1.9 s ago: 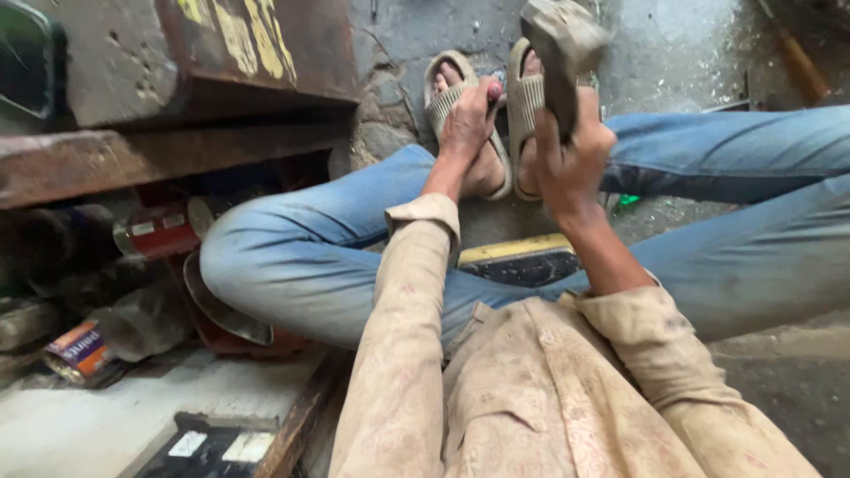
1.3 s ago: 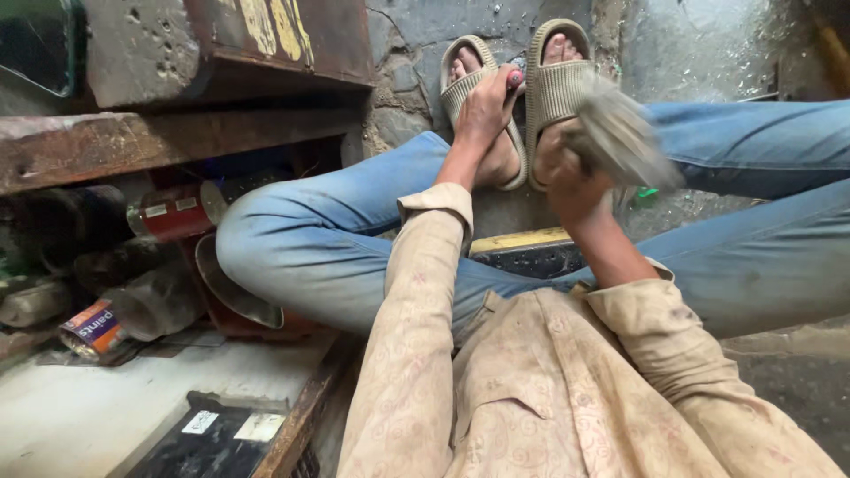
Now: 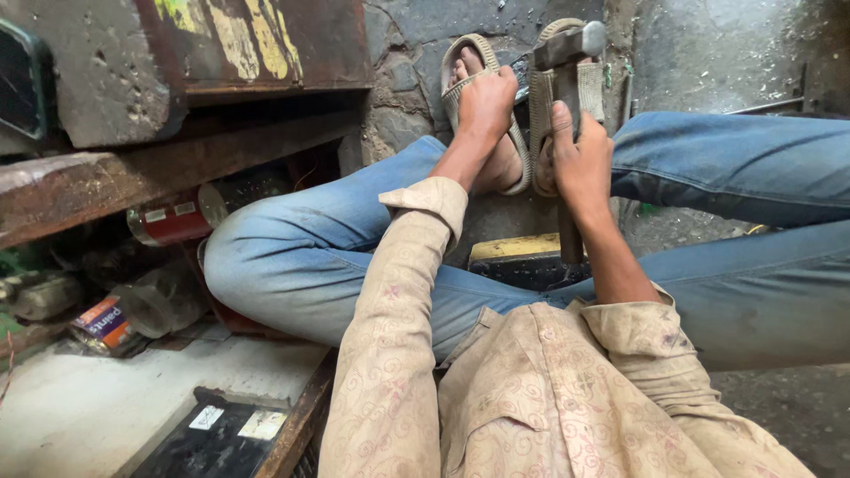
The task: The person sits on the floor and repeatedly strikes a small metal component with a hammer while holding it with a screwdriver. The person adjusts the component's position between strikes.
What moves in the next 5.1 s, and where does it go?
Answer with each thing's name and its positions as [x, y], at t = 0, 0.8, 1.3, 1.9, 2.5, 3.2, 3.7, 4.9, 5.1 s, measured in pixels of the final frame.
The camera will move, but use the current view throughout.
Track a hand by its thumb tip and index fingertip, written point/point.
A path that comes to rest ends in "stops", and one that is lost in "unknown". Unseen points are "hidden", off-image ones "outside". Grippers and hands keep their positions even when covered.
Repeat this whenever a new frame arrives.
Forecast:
steel hammer with dark handle: [567, 96] [570, 89] [567, 91] [574, 89] [587, 86] [580, 90] [581, 88] [580, 91] [575, 93]
red-handled screwdriver: [511, 73] [526, 101] [520, 113] [502, 99] [491, 60] [494, 65] [492, 64] [500, 66] [503, 67]
small shiny metal component: [519, 66] [520, 91] [519, 79] stops
left hand: [492, 96]/[492, 74] [522, 103]/[524, 108] [525, 114]/[525, 116] [508, 106]/[501, 89] [509, 58]/[485, 30] [509, 70]/[495, 41] [506, 68]/[497, 40] [516, 75]/[500, 50] [520, 76]/[502, 49]
right hand: [558, 104]/[561, 134] [563, 100]/[556, 130] [564, 98]/[558, 130] [571, 100]/[557, 134] [587, 90]/[566, 123] [578, 94]/[561, 130] [579, 93]/[562, 129] [578, 98]/[563, 132] [572, 99]/[564, 134]

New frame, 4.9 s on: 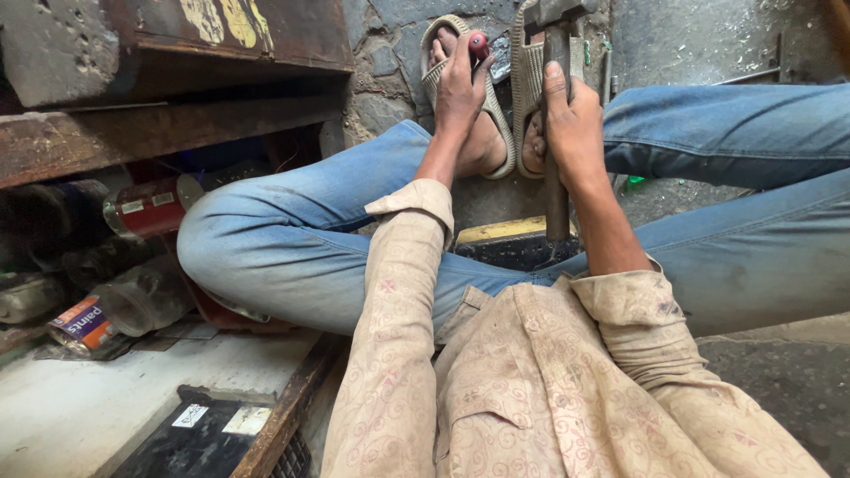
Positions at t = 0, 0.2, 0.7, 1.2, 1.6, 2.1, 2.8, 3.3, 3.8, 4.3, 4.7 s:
steel hammer with dark handle: [556, 60] [552, 62] [551, 62] [551, 62] [546, 62] [527, 60] [558, 42] [648, 50] [556, 58] [551, 59] [553, 53]
red-handled screwdriver: [478, 45] [481, 45] [478, 44] [477, 44] [488, 47] [490, 46] [493, 47] [496, 48] [493, 45] [471, 4] [469, 39]
left hand: [495, 54]/[477, 28] [499, 54]/[479, 28] [496, 52]/[475, 26] [495, 52]/[470, 28] [499, 57]/[488, 31] [496, 55]/[492, 33] [502, 53]/[495, 32] [502, 59]/[495, 34] [511, 46]/[494, 22] outside [492, 38]/[472, 24]
right hand: [554, 65]/[542, 104] [549, 67]/[543, 107] [546, 68]/[543, 104] [548, 69]/[543, 107] [534, 73]/[551, 91] [513, 82]/[548, 91] [541, 103]/[553, 90] [580, 116]/[576, 84] [550, 71]/[557, 89] [545, 71]/[553, 99] [549, 63]/[549, 98]

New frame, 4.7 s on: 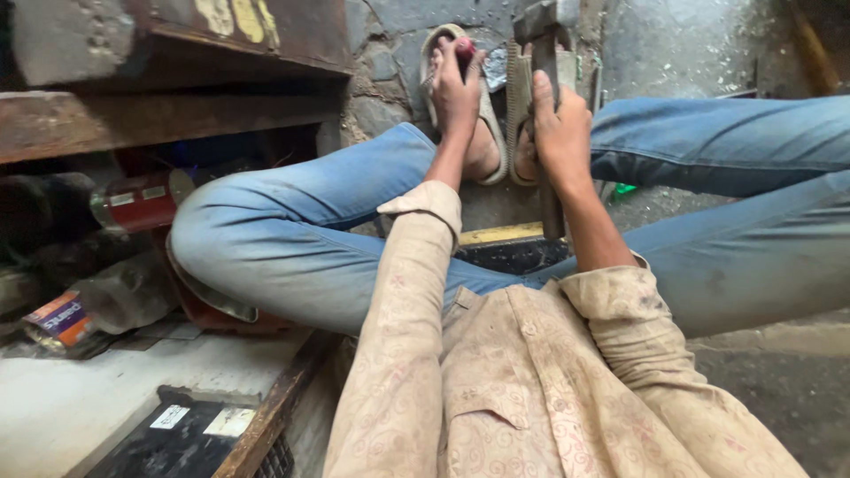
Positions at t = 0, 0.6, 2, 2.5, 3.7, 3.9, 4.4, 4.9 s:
steel hammer with dark handle: [545, 66] [538, 69] [539, 69] [563, 51] [512, 77] [538, 81] [537, 84] [538, 76]
red-handled screwdriver: [465, 50] [461, 45] [504, 51] [516, 55] [501, 68] [499, 71] [487, 86] hidden
left hand: [487, 50]/[468, 37] [477, 41]/[450, 26] [509, 61]/[504, 42] [514, 69]/[513, 47] [504, 78]/[500, 47] [509, 74]/[498, 58] [498, 87]/[487, 73] [501, 92]/[499, 83]
right hand: [540, 76]/[539, 109] [536, 74]/[533, 110] [532, 81]/[545, 103] [554, 84]/[557, 100] [511, 100]/[528, 116] [537, 93]/[535, 121] [540, 83]/[526, 122] [545, 75]/[523, 109]

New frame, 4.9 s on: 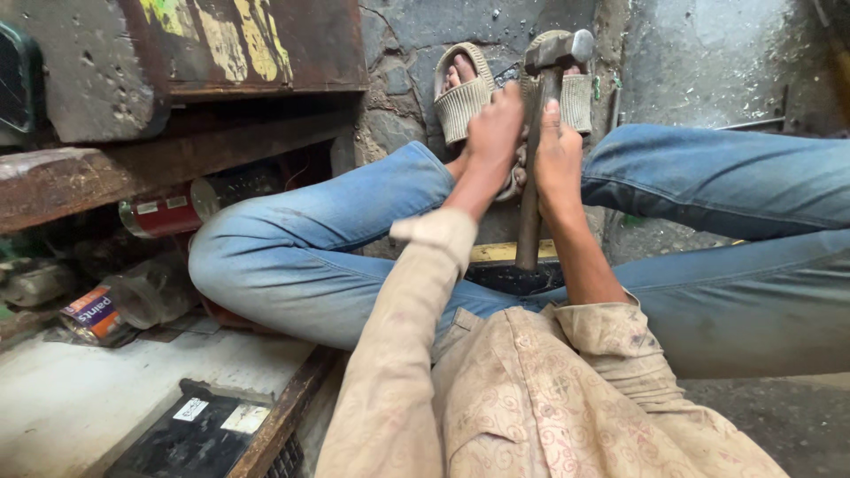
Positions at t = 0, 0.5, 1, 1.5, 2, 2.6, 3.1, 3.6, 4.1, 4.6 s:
steel hammer with dark handle: [549, 98] [567, 97] [560, 99] [548, 100] [569, 100] stops
red-handled screwdriver: hidden hidden hidden [485, 110] [479, 91] [462, 74] [473, 81] [478, 76] [473, 78] [482, 86]
left hand: [513, 108]/[511, 99] [483, 86]/[475, 70] [479, 111]/[476, 82] [486, 112]/[478, 99] [480, 97]/[460, 61] [474, 77]/[453, 66] [486, 85]/[468, 71] [495, 73]/[471, 66] [487, 80]/[470, 67] [496, 96]/[480, 75]
right hand: [555, 99]/[532, 130] [582, 97]/[547, 134] [574, 106]/[540, 140] [560, 105]/[531, 139] [590, 96]/[548, 130] [577, 95]/[541, 128] [577, 93]/[541, 126] [579, 95]/[542, 126] stops

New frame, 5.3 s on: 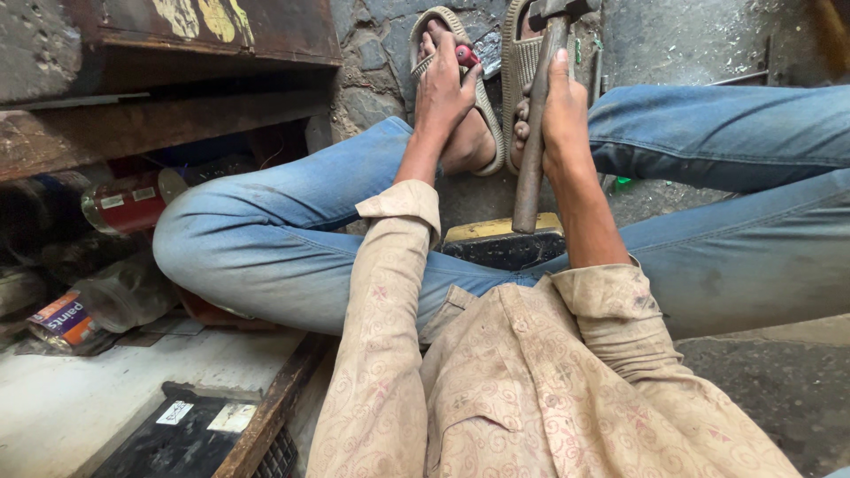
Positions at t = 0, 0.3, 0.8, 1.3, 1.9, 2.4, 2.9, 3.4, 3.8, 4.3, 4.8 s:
steel hammer with dark handle: [551, 61] [547, 59] [544, 62] [529, 59] [537, 76] [531, 68] [563, 56] [559, 57] [548, 62] [540, 65] [541, 64]
red-handled screwdriver: [466, 56] [474, 57] [475, 60] [472, 64] [484, 62] [486, 63] [456, 48] [470, 53] [471, 52] [482, 49] [480, 59]
left hand: [480, 67]/[460, 39] [484, 70]/[471, 43] [484, 71]/[473, 44] [483, 73]/[477, 51] [493, 67]/[487, 41] [498, 67]/[491, 42] [481, 45]/[452, 21] [487, 58]/[456, 10] [485, 57]/[425, 10] [492, 62]/[478, 35] [495, 65]/[481, 45]
right hand: [570, 51]/[531, 92] [561, 53]/[531, 92] [558, 53]/[528, 95] [514, 80]/[533, 95] [510, 126]/[529, 118] [517, 105]/[545, 84] [554, 75]/[559, 101] [552, 73]/[560, 100] [542, 78]/[551, 105] stops

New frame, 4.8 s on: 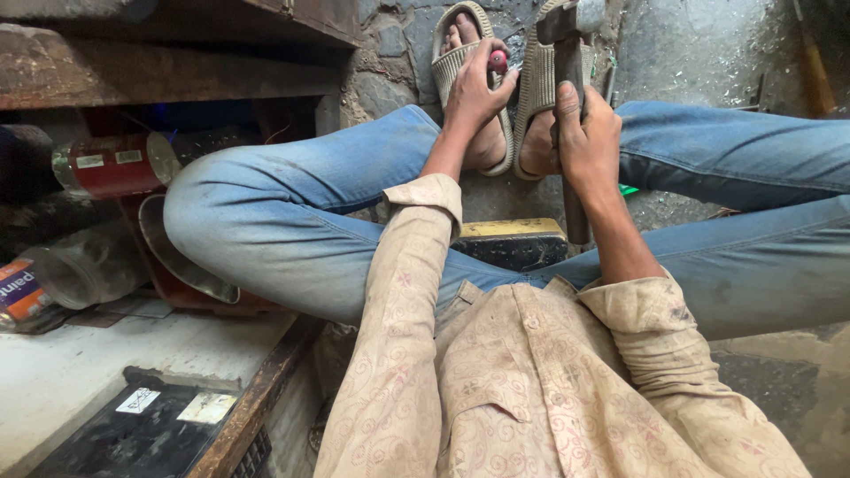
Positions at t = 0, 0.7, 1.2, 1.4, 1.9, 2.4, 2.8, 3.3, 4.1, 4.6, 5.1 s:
steel hammer with dark handle: [568, 72] [564, 73] [532, 81] [564, 65] [627, 98] [631, 157] [547, 95] [574, 89] [564, 91] [576, 85] [580, 82]
red-handled screwdriver: [498, 61] [502, 61] [512, 58] [516, 56] [520, 63] [520, 65] [518, 66] [515, 75] [511, 89] [508, 96] [492, 54]
left hand: [512, 69]/[501, 47] [517, 69]/[513, 41] [521, 67]/[516, 43] [527, 64]/[518, 38] [531, 70]/[525, 50] [530, 71]/[527, 47] [532, 79]/[521, 67] [537, 70]/[535, 62] [558, 108]/[507, 80] [515, 106]/[492, 78] [505, 54]/[487, 35]
right hand: [563, 85]/[566, 114] [558, 87]/[567, 106] [526, 104]/[557, 114] [550, 115]/[570, 111] [581, 132]/[574, 113] [578, 167]/[572, 132] [546, 108]/[544, 128] [580, 95]/[551, 129] [572, 100]/[545, 133] [588, 91]/[553, 126] [588, 86]/[555, 125]

